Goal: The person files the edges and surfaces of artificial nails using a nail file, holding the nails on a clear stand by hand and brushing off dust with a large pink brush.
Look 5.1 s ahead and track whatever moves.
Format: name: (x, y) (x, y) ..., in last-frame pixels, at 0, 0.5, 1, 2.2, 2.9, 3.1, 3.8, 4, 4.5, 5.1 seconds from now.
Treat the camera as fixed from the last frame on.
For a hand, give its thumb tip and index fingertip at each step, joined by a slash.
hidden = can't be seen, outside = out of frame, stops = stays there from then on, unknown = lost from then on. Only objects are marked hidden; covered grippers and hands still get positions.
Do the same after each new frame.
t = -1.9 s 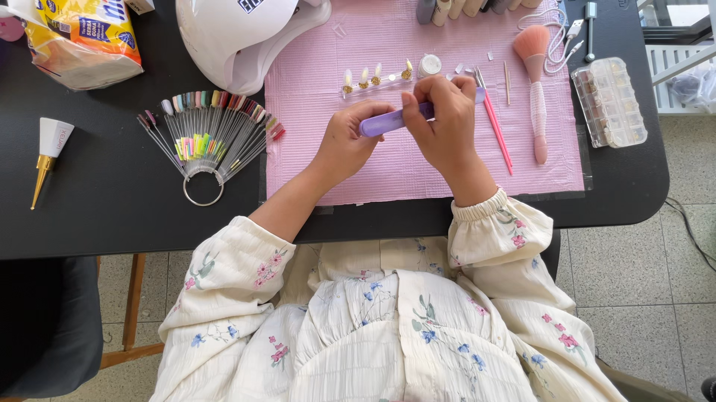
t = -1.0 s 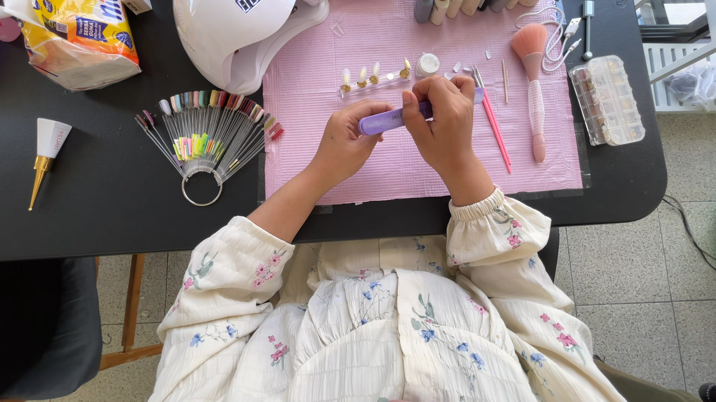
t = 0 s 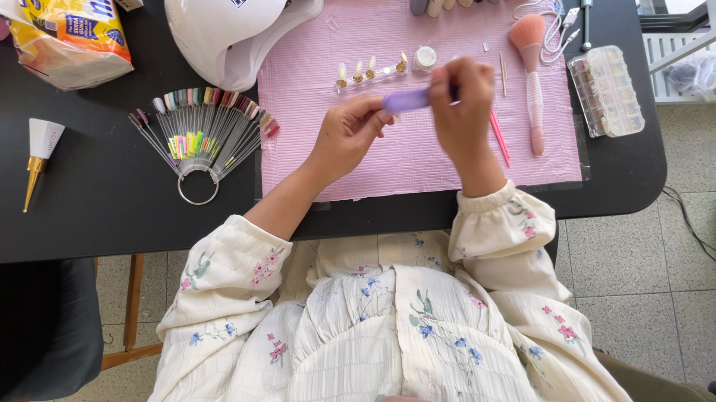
purple nail file: (434, 96) (429, 101) (418, 109) (465, 83) (413, 131) (408, 126) stops
artificial nail on gold holder: hidden hidden hidden (399, 116) (372, 95) (374, 93) (388, 64) (388, 65) (387, 77) (387, 77)
left hand: (389, 116)/(398, 109) (387, 115)/(396, 113) (387, 117)/(399, 116) (393, 120)/(402, 116) (377, 100)/(378, 88) (378, 100)/(375, 88) (362, 93)/(345, 49) (353, 95)/(341, 54) (350, 96)/(338, 49) (346, 100)/(331, 47)
right hand: (443, 67)/(445, 82) (420, 87)/(426, 97) (423, 77)/(426, 93) (477, 56)/(474, 76) (385, 124)/(404, 131) (392, 110)/(400, 98) (388, 69)/(392, 52) (388, 71)/(390, 54) (407, 76)/(401, 17) (402, 87)/(402, 40)

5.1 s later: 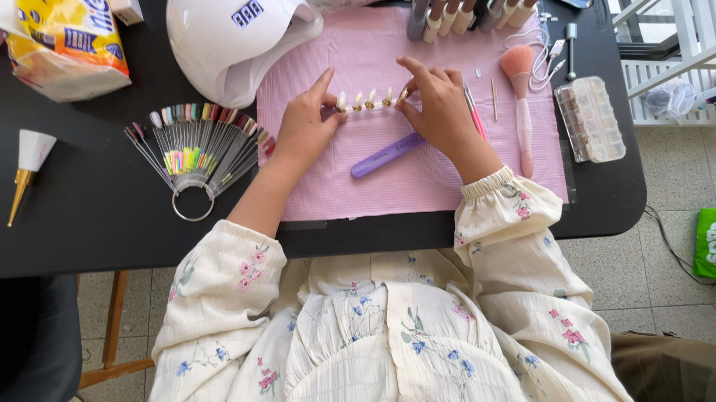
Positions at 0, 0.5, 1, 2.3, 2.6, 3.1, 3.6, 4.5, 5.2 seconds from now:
left hand: (345, 116)/(331, 65) (342, 123)/(334, 70) (340, 120)/(332, 71) (341, 126)/(334, 80) (341, 126)/(334, 83) (347, 130)/(339, 92) (339, 128)/(337, 95) (338, 124)/(328, 75) (338, 134)/(327, 71)
right hand: (398, 105)/(400, 61) (398, 111)/(398, 62) (397, 113)/(399, 62) (377, 30)/(369, 25) (380, 40)/(358, 24) (316, 33)/(274, 8) (398, 69)/(374, 50) (404, 108)/(384, 82) (416, 116)/(395, 90)

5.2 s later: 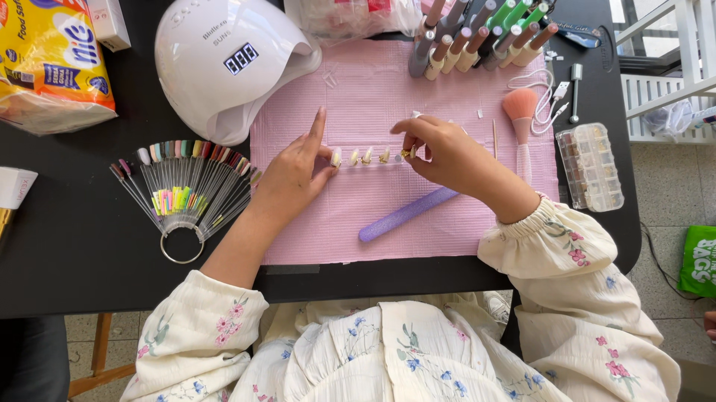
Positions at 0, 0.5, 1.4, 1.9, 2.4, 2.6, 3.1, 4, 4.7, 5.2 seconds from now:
purple nail file: (412, 212) (412, 212) (412, 212) (413, 205) (402, 160) (406, 125) (406, 97) (397, 136) (414, 94) (402, 101)
artificial nail on gold holder: (408, 153) (398, 156) (385, 192) (374, 172) (375, 175) (376, 168) stops
left hand: (333, 172)/(322, 113) (372, 174)/(366, 130) (391, 196)/(392, 184) (376, 174)/(378, 168) (378, 173)/(379, 171) (374, 170)/(379, 162) (375, 175)/(376, 164) (378, 177)/(385, 164) (382, 182)/(385, 169) (377, 177)/(383, 166)
right hand: (412, 160)/(392, 134) (397, 163)/(391, 122) (391, 192)/(409, 107) (453, 203)/(445, 188) (435, 184)/(431, 159) (432, 175)/(425, 150) (441, 130)/(442, 108) (410, 164)/(411, 145) (427, 121)/(424, 107) (433, 130)/(431, 94)

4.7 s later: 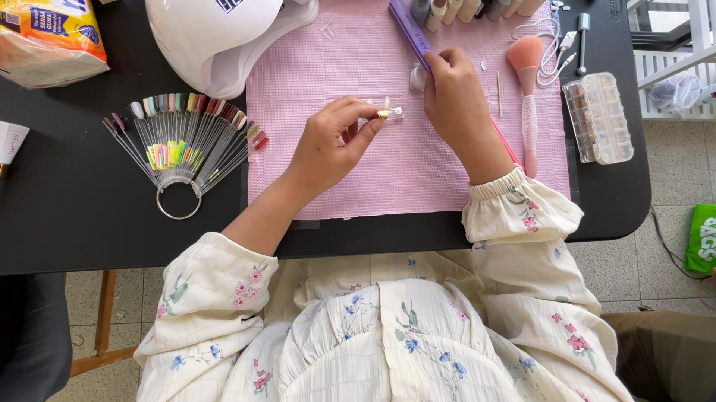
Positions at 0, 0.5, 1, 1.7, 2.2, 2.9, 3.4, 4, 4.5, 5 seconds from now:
purple nail file: (416, 42) (404, 44) (375, 106) (393, 121) (383, 128) (378, 142) (399, 106) (383, 168) (497, 82) (489, 102)
artificial nail on gold holder: (384, 114) (381, 111) hidden hidden hidden (384, 117) (382, 116) (380, 114) (385, 116) (393, 125)
left hand: (383, 127)/(386, 114) (378, 121)/(384, 110) (379, 128)/(389, 114) (379, 142)/(395, 123) (371, 133)/(389, 117) (380, 131)/(392, 116) (379, 132)/(391, 125) (376, 122)/(383, 112) (381, 124)/(386, 113) (390, 132)/(393, 125)
right hand: (430, 73)/(426, 59) (436, 77)/(434, 36) (407, 118)/(395, 97) (403, 110)/(411, 94) (396, 108)/(409, 98) (393, 123)/(403, 107) (412, 98)/(422, 92) (393, 151)/(385, 150) (411, 122)/(411, 123) (399, 124)/(395, 120)

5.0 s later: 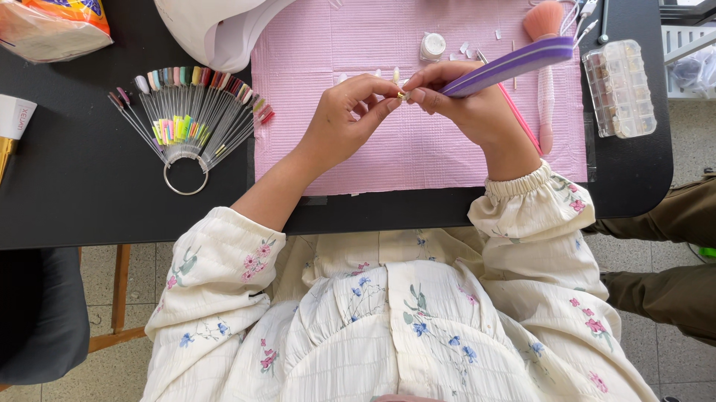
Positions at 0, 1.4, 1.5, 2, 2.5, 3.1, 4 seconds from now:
purple nail file: (506, 67) (495, 79) (495, 88) (484, 107) (479, 116) (506, 48) (516, 60)
left hand: (399, 104)/(402, 96) (401, 105)/(404, 104) (400, 106)/(403, 102) (397, 102)/(401, 93) (393, 100)/(398, 93) (401, 113)/(404, 105) (400, 108)/(400, 77)
right hand: (409, 94)/(405, 90) (403, 110)/(408, 94) (403, 109)/(408, 95) (401, 102)/(407, 90) (397, 102)/(402, 93) (409, 109)/(405, 97) (406, 98)/(404, 94)

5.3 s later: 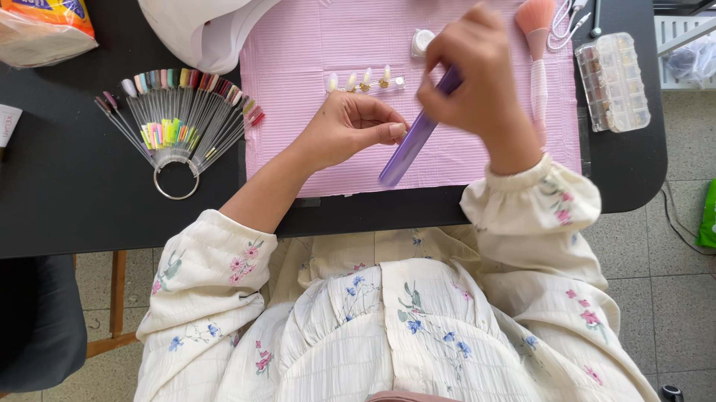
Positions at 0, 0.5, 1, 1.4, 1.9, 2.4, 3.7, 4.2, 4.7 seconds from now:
purple nail file: (423, 125) (436, 110) (463, 98) (423, 122) (422, 121) (408, 148) (409, 136) (411, 130) (420, 117)
artificial nail on gold holder: (404, 132) (408, 130) (404, 135) (406, 128) (402, 125) hidden (397, 118) (396, 114) (395, 111)
left hand: (403, 134)/(409, 127) (405, 136)/(408, 132) (402, 132)/(406, 126) (404, 134)/(407, 130) (402, 136)/(405, 112) (403, 135)/(402, 90) (401, 127)/(402, 94) (399, 126)/(402, 94) (399, 122)/(400, 87)
right hand: (430, 69)/(435, 70) (440, 77)/(440, 60) (494, 39)/(499, 32) (438, 74)/(443, 64) (428, 88)/(428, 75) (420, 103)/(419, 78) (428, 89)/(435, 79) (431, 89)/(432, 77) (455, 72)/(462, 62)

